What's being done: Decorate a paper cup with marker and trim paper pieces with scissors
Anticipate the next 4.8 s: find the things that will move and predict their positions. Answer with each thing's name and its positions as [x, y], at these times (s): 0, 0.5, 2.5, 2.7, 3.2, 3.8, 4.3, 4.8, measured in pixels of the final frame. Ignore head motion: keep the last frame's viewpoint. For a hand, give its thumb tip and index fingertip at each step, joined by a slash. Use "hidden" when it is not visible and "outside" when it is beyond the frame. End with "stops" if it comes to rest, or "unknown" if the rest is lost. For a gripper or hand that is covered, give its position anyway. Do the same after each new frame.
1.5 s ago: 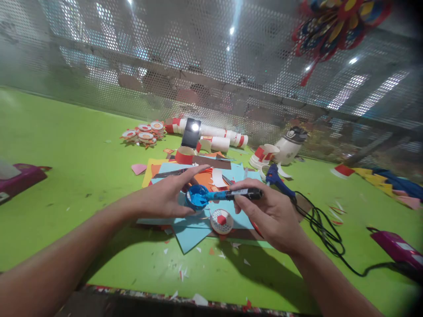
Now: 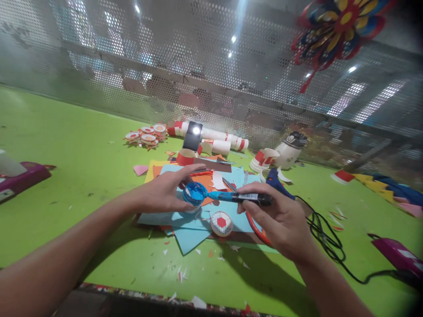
blue paint jar: [194, 194] [194, 190] [162, 155] stops
black and blue marker: [238, 197] [245, 189] [266, 195] [270, 195] [259, 201] [249, 203] [245, 207] [241, 208]
left hand: [194, 207]/[203, 167] [195, 202]/[200, 162] [176, 146]/[172, 127] [220, 222]/[235, 187] [223, 232]/[233, 195] [222, 236]/[231, 191] stops
right hand: [246, 201]/[240, 193] [256, 192]/[251, 185] [277, 176]/[275, 190] [281, 174]/[280, 190] [264, 187]/[264, 198] [249, 198]/[250, 205] [244, 203]/[245, 208] [240, 205]/[242, 209]

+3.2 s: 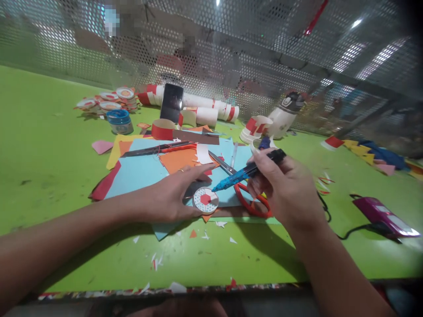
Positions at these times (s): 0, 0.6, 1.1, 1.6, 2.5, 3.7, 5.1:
black and blue marker: [247, 172] [234, 176] [230, 180] [226, 183] [225, 183] [223, 184] [228, 184]
right hand: [255, 153]/[254, 168] [235, 169]/[236, 177] [228, 175]/[230, 181] [224, 179]/[227, 184] [223, 180]/[226, 182] [219, 183]/[223, 185] [223, 180]/[228, 182]

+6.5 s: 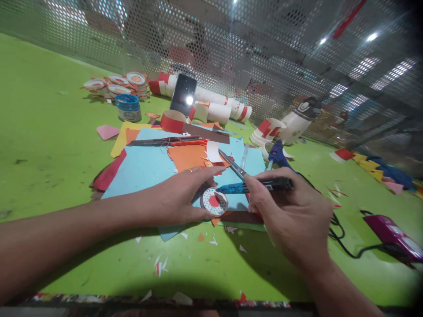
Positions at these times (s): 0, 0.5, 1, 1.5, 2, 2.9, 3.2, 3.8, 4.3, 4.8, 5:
black and blue marker: [252, 187] [248, 186] [246, 189] [257, 187] [253, 188] [248, 188] [247, 193] [266, 190] [254, 189] [250, 188] [250, 188]
right hand: [248, 180]/[253, 186] [244, 181]/[249, 186] [241, 183]/[247, 189] [250, 180]/[255, 185] [247, 181]/[254, 187] [240, 182]/[247, 189] [236, 186]/[247, 197] [257, 181]/[263, 189] [247, 179]/[254, 190] [244, 180]/[251, 189] [243, 179]/[251, 189]

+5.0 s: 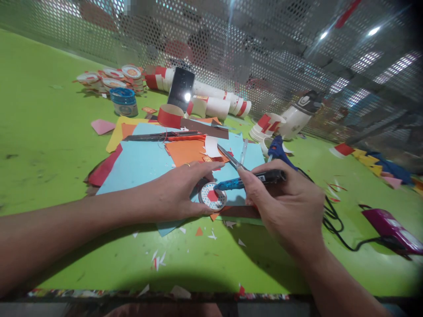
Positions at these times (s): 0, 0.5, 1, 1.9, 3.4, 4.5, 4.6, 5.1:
black and blue marker: [248, 181] [247, 179] [250, 181] [244, 183] [244, 182] [258, 175] [258, 177] [250, 179]
right hand: [241, 172]/[249, 182] [242, 168]/[253, 186] [244, 170]/[251, 183] [233, 177]/[243, 186] [237, 172]/[245, 182] [261, 156]/[267, 184] [258, 157]/[265, 187] [245, 165]/[252, 181]

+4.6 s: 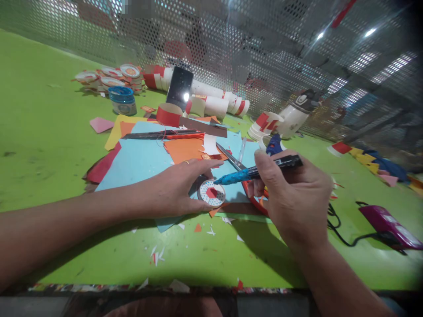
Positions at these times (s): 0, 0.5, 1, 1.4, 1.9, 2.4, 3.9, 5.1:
black and blue marker: [256, 172] [248, 174] [245, 175] [244, 174] [244, 174] [251, 174] [266, 169] [255, 165]
right hand: [256, 152]/[263, 182] [244, 160]/[250, 176] [240, 162]/[247, 179] [239, 160]/[248, 179] [238, 161]/[248, 182] [249, 159]/[256, 181] [264, 149]/[268, 173] [266, 154]/[265, 156]

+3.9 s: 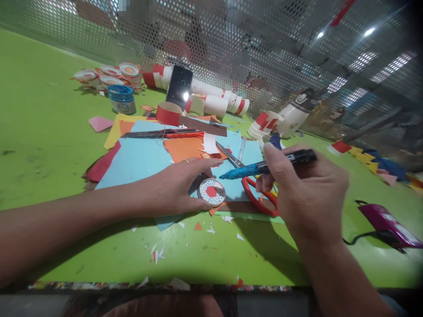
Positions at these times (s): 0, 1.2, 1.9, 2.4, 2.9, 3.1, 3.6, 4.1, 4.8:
black and blue marker: [264, 166] [254, 163] [248, 168] [242, 170] [239, 171] [239, 171] [238, 173] [249, 170] [242, 173]
right hand: [263, 146]/[267, 171] [264, 151]/[264, 154] [244, 159]/[246, 169] [235, 163]/[239, 171] [233, 165]/[237, 171] [232, 165]/[236, 171] [228, 169]/[236, 175] [243, 162]/[247, 174] [234, 166]/[239, 174]

